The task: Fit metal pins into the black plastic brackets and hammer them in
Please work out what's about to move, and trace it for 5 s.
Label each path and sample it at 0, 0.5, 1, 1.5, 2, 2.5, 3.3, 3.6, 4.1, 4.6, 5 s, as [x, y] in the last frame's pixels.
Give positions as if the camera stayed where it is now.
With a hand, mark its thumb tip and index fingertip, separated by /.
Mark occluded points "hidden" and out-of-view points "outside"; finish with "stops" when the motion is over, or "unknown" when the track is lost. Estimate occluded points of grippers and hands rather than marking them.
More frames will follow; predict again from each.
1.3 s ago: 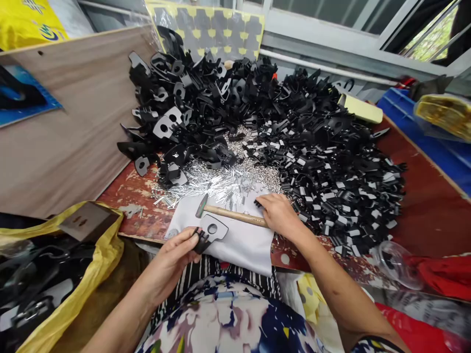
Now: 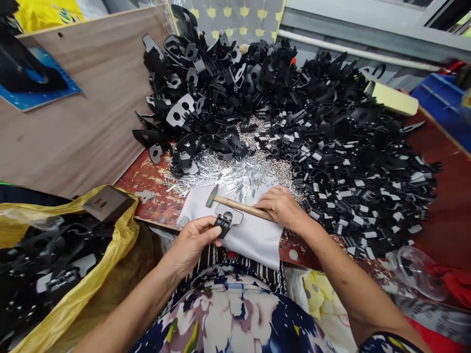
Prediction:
black plastic bracket with round hole: [227, 219] [234, 218] [221, 222] [214, 221] [214, 220] [213, 218] [217, 216] [214, 212] [217, 212] [225, 218] [224, 210]
thin silver metal pin: hidden hidden hidden hidden [252, 179] [211, 221] hidden hidden hidden hidden hidden
left hand: [225, 229]/[224, 231] [236, 225]/[230, 236] [216, 228]/[208, 238] [209, 222]/[200, 231] [203, 217]/[205, 224] [209, 212]/[212, 220] [212, 214]/[213, 221] [213, 213]/[206, 227] [213, 208]/[215, 213] [222, 215]/[224, 220] [219, 211]/[220, 217]
right hand: [263, 205]/[256, 211] [239, 227]/[236, 226] [228, 194]/[228, 198] [251, 187]/[245, 186] [260, 184]/[251, 184] [221, 220]/[214, 224] [220, 226]/[219, 234] [209, 232]/[210, 242] [220, 225]/[213, 215] [230, 227]/[220, 226] [224, 223]/[228, 234]

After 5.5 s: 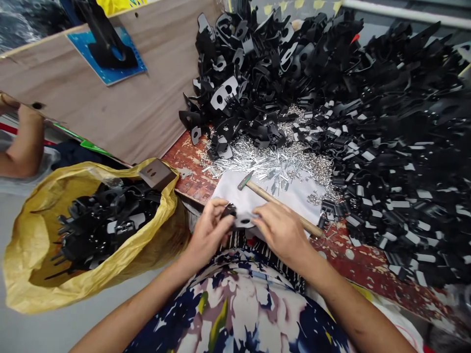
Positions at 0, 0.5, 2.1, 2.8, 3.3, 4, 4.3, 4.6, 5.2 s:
black plastic bracket with round hole: hidden hidden [286, 142] [269, 180] [278, 190] [293, 209] [285, 207] [266, 194] [279, 210]
small black plastic clip: hidden hidden hidden hidden [353, 213] [292, 213] [282, 213] [263, 201] hidden
left hand: [234, 217]/[228, 207] [230, 208]/[237, 215] [160, 205]/[161, 196] [269, 185]/[262, 185] unknown
right hand: [260, 214]/[264, 217] [302, 233]/[294, 215] [290, 136]/[295, 135] [297, 204]/[292, 198] [357, 216]/[359, 211] [300, 214]/[289, 206] [290, 222]/[279, 208] [312, 183]/[307, 181] [282, 231]/[278, 217]

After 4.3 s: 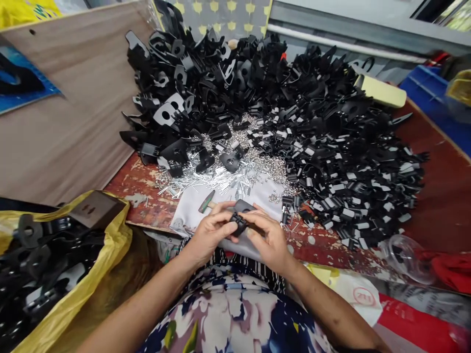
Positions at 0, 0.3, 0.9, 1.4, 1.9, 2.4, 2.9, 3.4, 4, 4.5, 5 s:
wooden-handled hammer with green head: [234, 212] [234, 212] [234, 212] [234, 212] [234, 212] [234, 212] [234, 212] [241, 217] [239, 228] [234, 218] [240, 219]
black plastic bracket with round hole: [241, 215] [222, 206] [237, 219] [215, 223] [226, 212] [229, 209] [228, 212] [203, 228] [204, 230] [205, 240] [309, 137]
small black plastic clip: [238, 222] [220, 213] hidden hidden hidden hidden hidden hidden hidden hidden hidden
left hand: [240, 224]/[241, 227] [223, 218]/[224, 219] [241, 231]/[230, 243] [207, 230]/[201, 240] [209, 210]/[216, 222] [213, 212]/[219, 217] [216, 220]/[216, 225] [196, 228]/[205, 229] [193, 228]/[204, 233] [176, 230]/[190, 218] [212, 217]/[217, 217]
right hand: [247, 228]/[235, 217] [268, 183]/[265, 182] [241, 238]/[234, 227] [238, 211]/[238, 216] [227, 222]/[224, 226] [227, 221]/[220, 226] [225, 226]/[217, 233] [248, 223]/[249, 220] [250, 241]/[238, 224] [234, 230]/[227, 217] [294, 156]/[289, 149]

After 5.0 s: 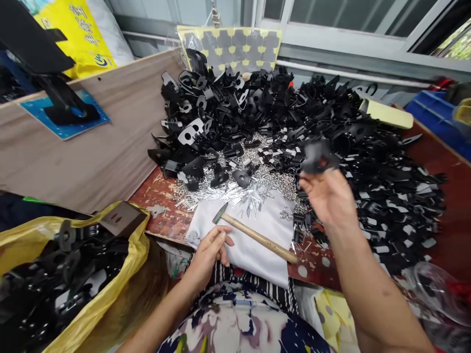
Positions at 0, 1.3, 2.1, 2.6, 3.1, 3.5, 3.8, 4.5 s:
black plastic bracket with round hole: [318, 157] [358, 133] stops
black plastic bracket with round hole: [242, 177] [218, 221] [244, 226] [237, 228] [239, 232] [230, 235] [228, 238] [230, 230]
small black plastic clip: hidden [260, 153] [242, 232] [235, 233] hidden hidden hidden hidden
left hand: [226, 232]/[230, 232] [216, 228]/[216, 238] [244, 236]/[245, 238] [237, 236]/[232, 242] [244, 243]/[236, 252] [230, 246]/[222, 256] [219, 242]/[212, 252] [222, 228]/[225, 237]
right hand: [305, 177]/[300, 169] [265, 165]/[258, 166] [250, 238]/[238, 227] [279, 197]/[277, 199] [250, 255]/[235, 240] [242, 243]/[230, 236] [238, 219]/[241, 223] [235, 234]/[233, 238]

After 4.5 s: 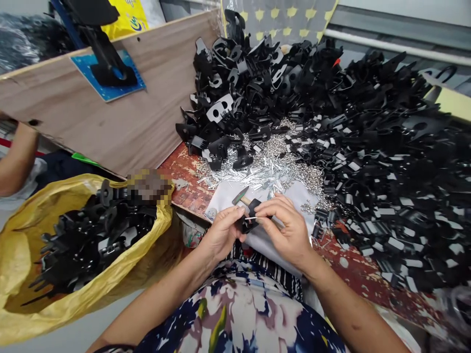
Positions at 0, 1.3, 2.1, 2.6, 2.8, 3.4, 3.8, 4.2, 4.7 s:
wooden-handled hammer with green head: [269, 217] [271, 218] [266, 234] [277, 217] stops
black plastic bracket with round hole: [250, 214] [226, 230] [229, 227] [245, 240] [294, 189] hidden hidden hidden hidden
black plastic bracket with round hole: [243, 162] [243, 162] [243, 162] [243, 162] [243, 162] [245, 161] [259, 224] [261, 227] [287, 219]
small black plastic clip: hidden hidden hidden hidden hidden hidden hidden [324, 215] [290, 223]
left hand: [247, 210]/[248, 218] [224, 225]/[228, 225] [225, 219]/[232, 230] [231, 215]/[238, 213] [239, 211]/[243, 213] [232, 211]/[232, 205] [261, 228]/[256, 236] [260, 218]/[259, 220] [295, 231]/[290, 231]
right hand: [262, 217]/[259, 221] [274, 225]/[278, 224] [281, 249]/[269, 228] [250, 251]/[243, 239] [302, 200]/[298, 201] [258, 161]/[254, 149] [309, 216]/[299, 205] [335, 217]/[324, 210] [295, 222]/[286, 216]

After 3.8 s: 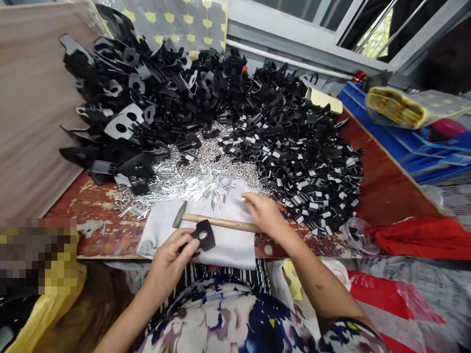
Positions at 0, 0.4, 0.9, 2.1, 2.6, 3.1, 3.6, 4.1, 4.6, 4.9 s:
black plastic bracket with round hole: [202, 236] [202, 241] [223, 223] [218, 223] [222, 233] [227, 239] [207, 230] [205, 221] [191, 245] [162, 264]
small black plastic clip: hidden [262, 203] [223, 227] [216, 229] hidden hidden hidden hidden hidden hidden
left hand: [199, 242]/[199, 251] [191, 234]/[198, 234] [225, 233]/[225, 234] [218, 228]/[218, 233] [223, 242]/[214, 250] [217, 242]/[213, 252] [202, 230]/[203, 238] [198, 228]/[195, 241] [179, 255]/[176, 254] [173, 268]/[162, 256]
right hand: [247, 209]/[237, 202] [270, 202]/[261, 198] [230, 223]/[218, 221] [227, 208]/[223, 206] [249, 237]/[241, 231] [272, 223]/[270, 227] [216, 237]/[205, 240] [194, 244]/[192, 251] [189, 258]/[193, 265] [188, 261]/[185, 255]

